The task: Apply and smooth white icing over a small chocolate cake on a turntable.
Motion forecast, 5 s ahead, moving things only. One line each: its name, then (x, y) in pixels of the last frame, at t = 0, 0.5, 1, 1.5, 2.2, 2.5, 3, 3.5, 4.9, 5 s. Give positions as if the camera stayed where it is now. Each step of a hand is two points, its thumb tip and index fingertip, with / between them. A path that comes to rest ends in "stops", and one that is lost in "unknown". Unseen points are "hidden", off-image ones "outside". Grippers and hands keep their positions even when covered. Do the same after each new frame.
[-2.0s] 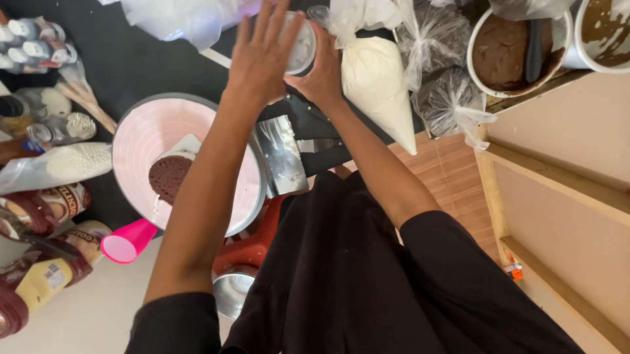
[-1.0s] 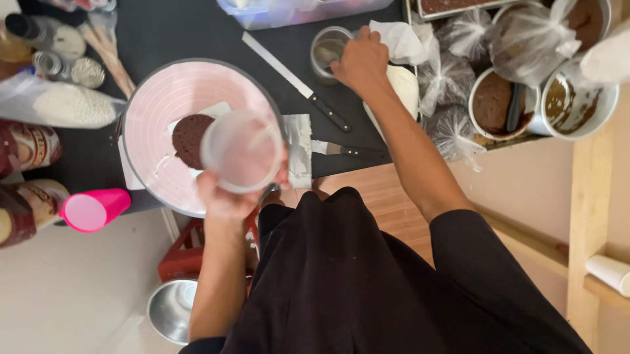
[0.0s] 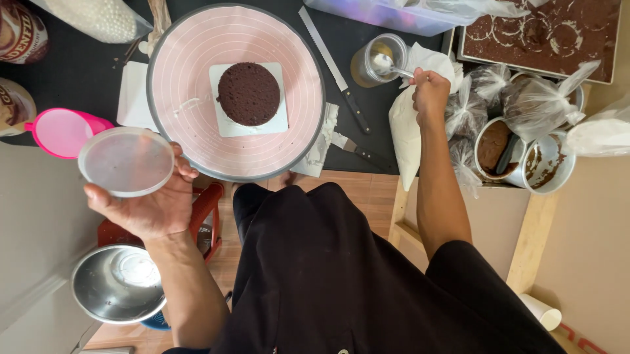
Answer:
translucent round plastic lid: (126, 161) (150, 149) (152, 151) (152, 155) (153, 156) (146, 155) (168, 142) (163, 147) stops
metal spoon: (398, 70) (396, 69) (362, 68) (289, 93) (260, 82) (336, 62) (391, 55) (393, 61) (355, 87) (341, 85)
left hand: (83, 193)/(139, 143) (108, 175)/(173, 137) (107, 174)/(172, 138) (110, 177)/(173, 137) (110, 176)/(174, 138) (104, 177)/(169, 143) (129, 158)/(181, 125) (124, 162)/(178, 132) stops
right hand: (417, 68)/(413, 83) (418, 71)/(413, 86) (391, 67)/(387, 86) (319, 88)/(317, 99) (287, 90)/(294, 90) (372, 63)/(364, 77) (399, 49)/(404, 50) (416, 63)/(411, 74) (384, 91)/(378, 104) (371, 87)/(365, 100)

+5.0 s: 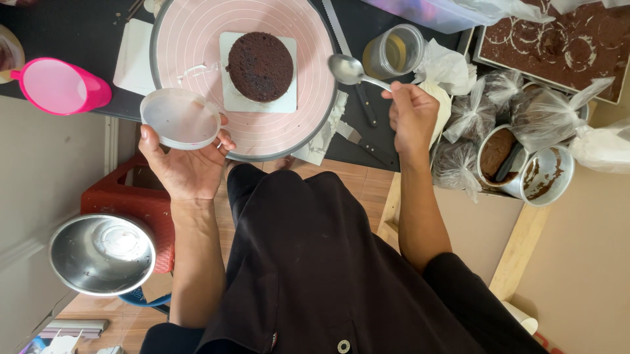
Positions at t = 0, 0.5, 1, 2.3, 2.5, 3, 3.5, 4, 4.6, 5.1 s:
translucent round plastic lid: (180, 118) (171, 120) (172, 121) (392, 51) (389, 49) (384, 64) (389, 57) (390, 54) (398, 43) (398, 43)
metal spoon: (365, 78) (312, 52) (291, 53) hidden hidden hidden hidden hidden hidden hidden
white paper tissue: (447, 68) (447, 68) (447, 68) (447, 68) (447, 68) (447, 68) (447, 68) (447, 68) (451, 73) (475, 81)
left hand: (138, 129)/(199, 104) (128, 131)/(192, 107) (130, 135)/(192, 110) (416, 80)/(421, 20) (414, 81)/(416, 23) (391, 82)/(437, 47) (417, 80)/(415, 33) (419, 79)/(416, 31) (435, 78)/(438, 16) (498, 89)/(532, 54)
right hand: (396, 84)/(388, 96) (345, 61)/(341, 68) (312, 70)/(315, 62) (400, 110)/(408, 98) (399, 97)/(416, 83) (392, 82)/(452, 73) (392, 81)/(455, 66) (393, 79)/(455, 60) (467, 84)/(481, 66) (502, 88)/(506, 82)

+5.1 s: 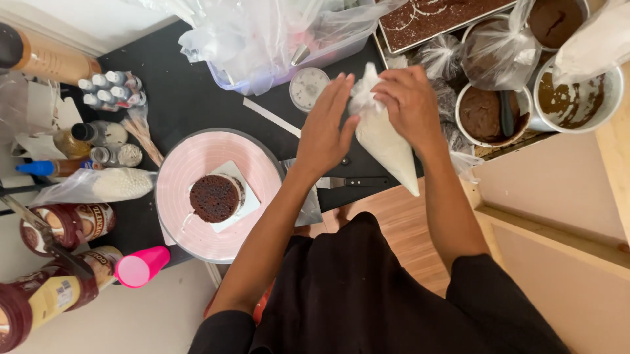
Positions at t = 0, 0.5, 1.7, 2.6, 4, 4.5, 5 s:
white paper tissue: (366, 92) (368, 151) (354, 221) (337, 98) (333, 84) stops
steel bench scraper: (308, 205) (308, 205) (308, 205) (308, 205) (326, 233) (288, 231) (176, 271)
black-handled offset spatula: (342, 182) (342, 182) (342, 182) (342, 182) (378, 185) (401, 186) (294, 249)
left hand: (356, 117)/(350, 78) (365, 148)/(375, 141) (345, 208)/(356, 216) (277, 289)/(285, 277) (327, 285)/(330, 259) (284, 295)/(282, 250) (122, 333)/(152, 300)
right hand: (377, 95)/(377, 89) (382, 143)/(383, 134) (347, 215)/(343, 207) (342, 136)/(344, 112) (383, 230)/(380, 218) (373, 251)/(370, 228) (292, 292)/(278, 286)

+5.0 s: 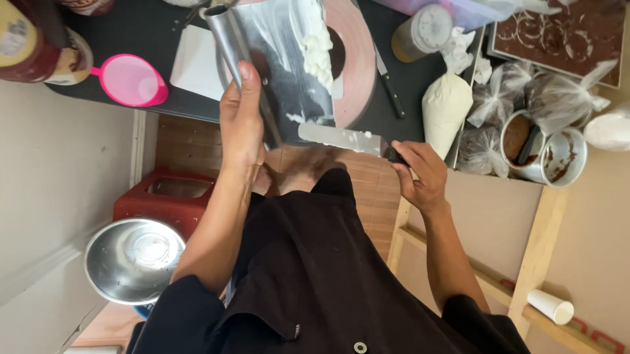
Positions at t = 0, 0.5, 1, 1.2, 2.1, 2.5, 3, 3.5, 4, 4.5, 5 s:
steel bench scraper: (279, 71) (286, 107) (231, 134) (248, 143) (249, 139) (249, 138) (250, 135) (233, 130) (256, 150) (243, 134) (241, 136)
black-handled offset spatula: (362, 142) (356, 99) (345, 87) (333, 110) (346, 79) (354, 89) (361, 78) (339, 89) (333, 77) (346, 87) (356, 82)
pink cake turntable: (310, 61) (310, 61) (310, 61) (310, 61) (290, 63) (289, 63) (290, 61) (288, 63) stops
small chocolate cake on white board: (335, 53) (335, 53) (335, 53) (335, 53) (309, 47) (308, 46) (308, 44) (305, 45) (305, 42) (305, 44) (298, 44)
left hand: (245, 68)/(271, 69) (257, 107)/(259, 112) (196, 116)/(233, 104) (218, 122)/(250, 115) (209, 122)/(245, 111) (213, 122)/(242, 112) (214, 120)/(241, 113) (193, 115)/(226, 102) (218, 132)/(255, 123) (202, 120)/(232, 110) (200, 118)/(232, 102)
right hand: (391, 160)/(396, 143) (386, 115)/(389, 96) (377, 118)/(377, 98) (363, 138)/(362, 120) (378, 115)/(374, 102) (391, 112)/(385, 105) (396, 99)/(392, 89) (373, 115)/(368, 106) (365, 106)/(361, 98) (381, 109)/(376, 104) (388, 102)/(384, 94)

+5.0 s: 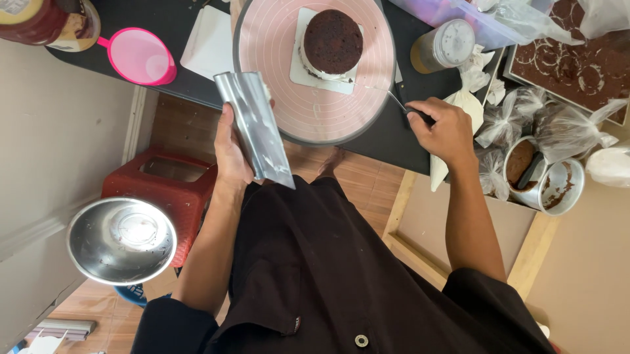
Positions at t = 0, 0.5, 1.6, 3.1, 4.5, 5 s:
steel bench scraper: (256, 128) (260, 128) (261, 132) (267, 136) (271, 135) (261, 132)
black-handled offset spatula: (378, 89) (375, 96) (386, 76) (367, 98) (368, 108) (372, 98)
small chocolate cake on white board: (332, 44) (331, 44) (327, 40) (342, 47) stops
left hand: (223, 106)/(254, 93) (229, 107)/(261, 106) (231, 108)/(263, 105) (241, 108)/(275, 107) (244, 109)/(265, 111) (235, 106)/(269, 108)
right hand: (412, 115)/(409, 106) (416, 123)/(413, 116) (428, 104)/(425, 95) (388, 131)/(389, 120) (393, 138)/(392, 127) (396, 134)/(397, 122)

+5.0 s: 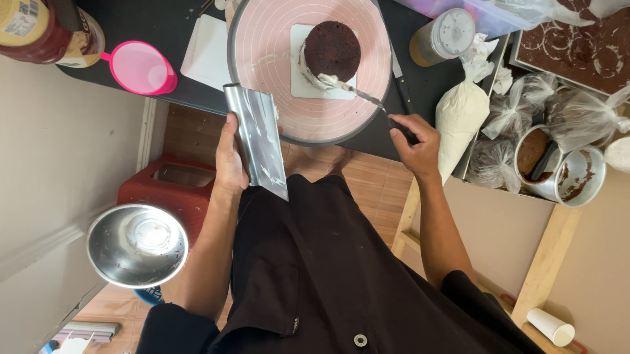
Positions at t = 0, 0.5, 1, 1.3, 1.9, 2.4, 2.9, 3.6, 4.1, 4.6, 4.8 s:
steel bench scraper: (258, 139) (262, 137) (261, 138) (264, 140) (259, 136) (262, 138) (255, 135) (273, 144) (267, 141) (261, 138) (258, 134)
black-handled offset spatula: (366, 96) (368, 101) (366, 105) (355, 111) (357, 110) (353, 114) (365, 117) (347, 119) (357, 118) (358, 123) (363, 118)
small chocolate cake on white board: (331, 53) (328, 57) (329, 59) (330, 60) (326, 63) (328, 63) (325, 65) (330, 65) stops
left hand: (229, 116)/(265, 115) (232, 114)/(255, 112) (231, 116)/(255, 114) (233, 118)/(257, 115) (226, 116)/(249, 109) (231, 116)/(253, 113) (224, 114)/(253, 110) (243, 124)/(265, 121) (237, 120)/(260, 116) (229, 117)/(251, 113) (227, 113)/(250, 107)
right hand: (393, 130)/(393, 118) (397, 125)/(395, 116) (392, 128)/(389, 120) (377, 144)/(378, 132) (386, 139)/(383, 131) (381, 142)/(377, 135) (399, 146)/(397, 138) (371, 150)/(370, 141) (377, 151)/(378, 140) (384, 148)/(384, 139) (387, 144)/(386, 134)

